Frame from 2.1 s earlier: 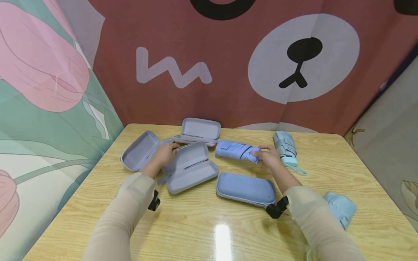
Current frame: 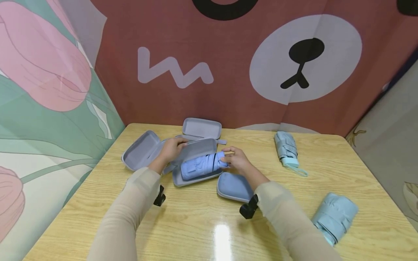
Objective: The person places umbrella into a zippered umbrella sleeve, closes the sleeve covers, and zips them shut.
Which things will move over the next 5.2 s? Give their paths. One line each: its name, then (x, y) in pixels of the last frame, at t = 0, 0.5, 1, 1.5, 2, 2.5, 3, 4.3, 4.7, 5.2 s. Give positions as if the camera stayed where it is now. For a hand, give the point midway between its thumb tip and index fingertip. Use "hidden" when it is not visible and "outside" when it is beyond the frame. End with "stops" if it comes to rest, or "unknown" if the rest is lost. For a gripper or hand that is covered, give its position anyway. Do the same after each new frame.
periwinkle blue folded umbrella: (204, 165) (198, 167) (196, 167) (196, 168) (196, 169) (196, 169) (196, 169) hidden hidden hidden
mint green zippered umbrella case: (197, 162) (197, 162) (195, 162) (195, 161) (195, 162) (196, 164) (196, 166) (198, 177) stops
left hand: (190, 142) (190, 141) (190, 141) (189, 141) (193, 146) (191, 151) (192, 160) (191, 169) stops
right hand: (222, 156) (216, 157) (212, 158) unknown

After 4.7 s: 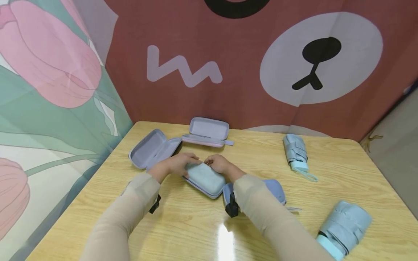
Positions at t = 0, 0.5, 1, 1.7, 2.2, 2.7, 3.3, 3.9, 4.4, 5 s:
mint green zippered umbrella case: (203, 178) (203, 178) (204, 177) (203, 178) (203, 175) (202, 167) stops
right hand: (209, 164) (208, 165) (211, 167) (208, 166) (220, 167) (231, 169) (230, 175) (227, 168) (221, 172) (219, 168)

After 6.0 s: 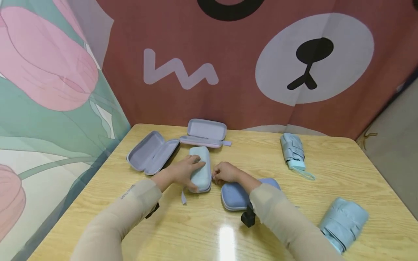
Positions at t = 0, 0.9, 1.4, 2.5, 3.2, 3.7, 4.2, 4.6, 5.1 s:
mint green zippered umbrella case: (200, 170) (204, 177) (201, 178) (192, 178) (189, 183) stops
left hand: (204, 176) (202, 174) (196, 174) (189, 177) (187, 185) (193, 171) (196, 151) (196, 146) (196, 144)
right hand: (216, 180) (222, 175) (227, 176) (217, 187) (216, 193) (235, 173) (269, 155) (287, 154) (300, 162)

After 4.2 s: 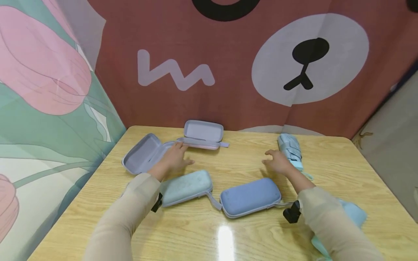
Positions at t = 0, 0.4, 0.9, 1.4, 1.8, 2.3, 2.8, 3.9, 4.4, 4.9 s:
light blue folded umbrella with wrist loop: (290, 152) (290, 152) (291, 152) (292, 153) (293, 154) (283, 151) (261, 149) (233, 151) (229, 153) (226, 153)
pink zippered umbrella case: (202, 135) (202, 135) (203, 135) (201, 138) (202, 141) (202, 141) (202, 142) (212, 144) (219, 146) (224, 147)
left hand: (193, 153) (193, 148) (193, 146) (194, 150) (192, 155) (189, 154) (190, 158) (198, 156) (204, 160) (208, 159)
right hand: (266, 157) (284, 155) (297, 162) (300, 162) (303, 160) (299, 155) (280, 151) (251, 148) (249, 149) (245, 150)

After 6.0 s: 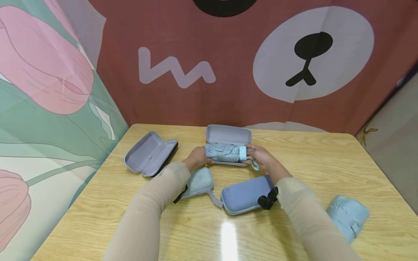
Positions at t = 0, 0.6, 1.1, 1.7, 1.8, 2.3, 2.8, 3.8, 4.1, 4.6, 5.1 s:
left hand: (211, 159) (211, 158) (211, 158) (211, 157) (211, 158) (211, 157) (212, 158) (210, 130) (210, 129) (209, 134) (209, 140)
right hand: (250, 150) (246, 152) (249, 152) (255, 150) (254, 150) (247, 152) (251, 144) (253, 137) (253, 137) (248, 139) (245, 143)

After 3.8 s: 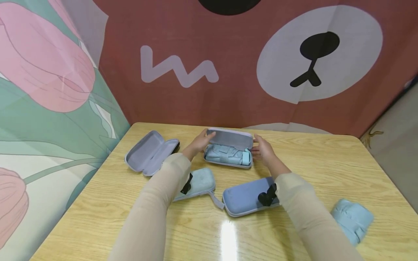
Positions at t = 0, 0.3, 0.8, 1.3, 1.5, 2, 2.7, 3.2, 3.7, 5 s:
pink zippered umbrella case: (229, 148) (228, 148) (228, 151) (229, 154) (228, 154) (227, 155) (228, 157) (230, 162) (232, 164) (233, 165)
left hand: (213, 130) (212, 129) (211, 134) (212, 140) (211, 144) (209, 152) (217, 148) (227, 151) (233, 153) (233, 155)
right hand: (257, 138) (256, 138) (251, 140) (248, 144) (247, 147) (242, 148) (241, 151) (243, 155) (245, 157) (246, 160)

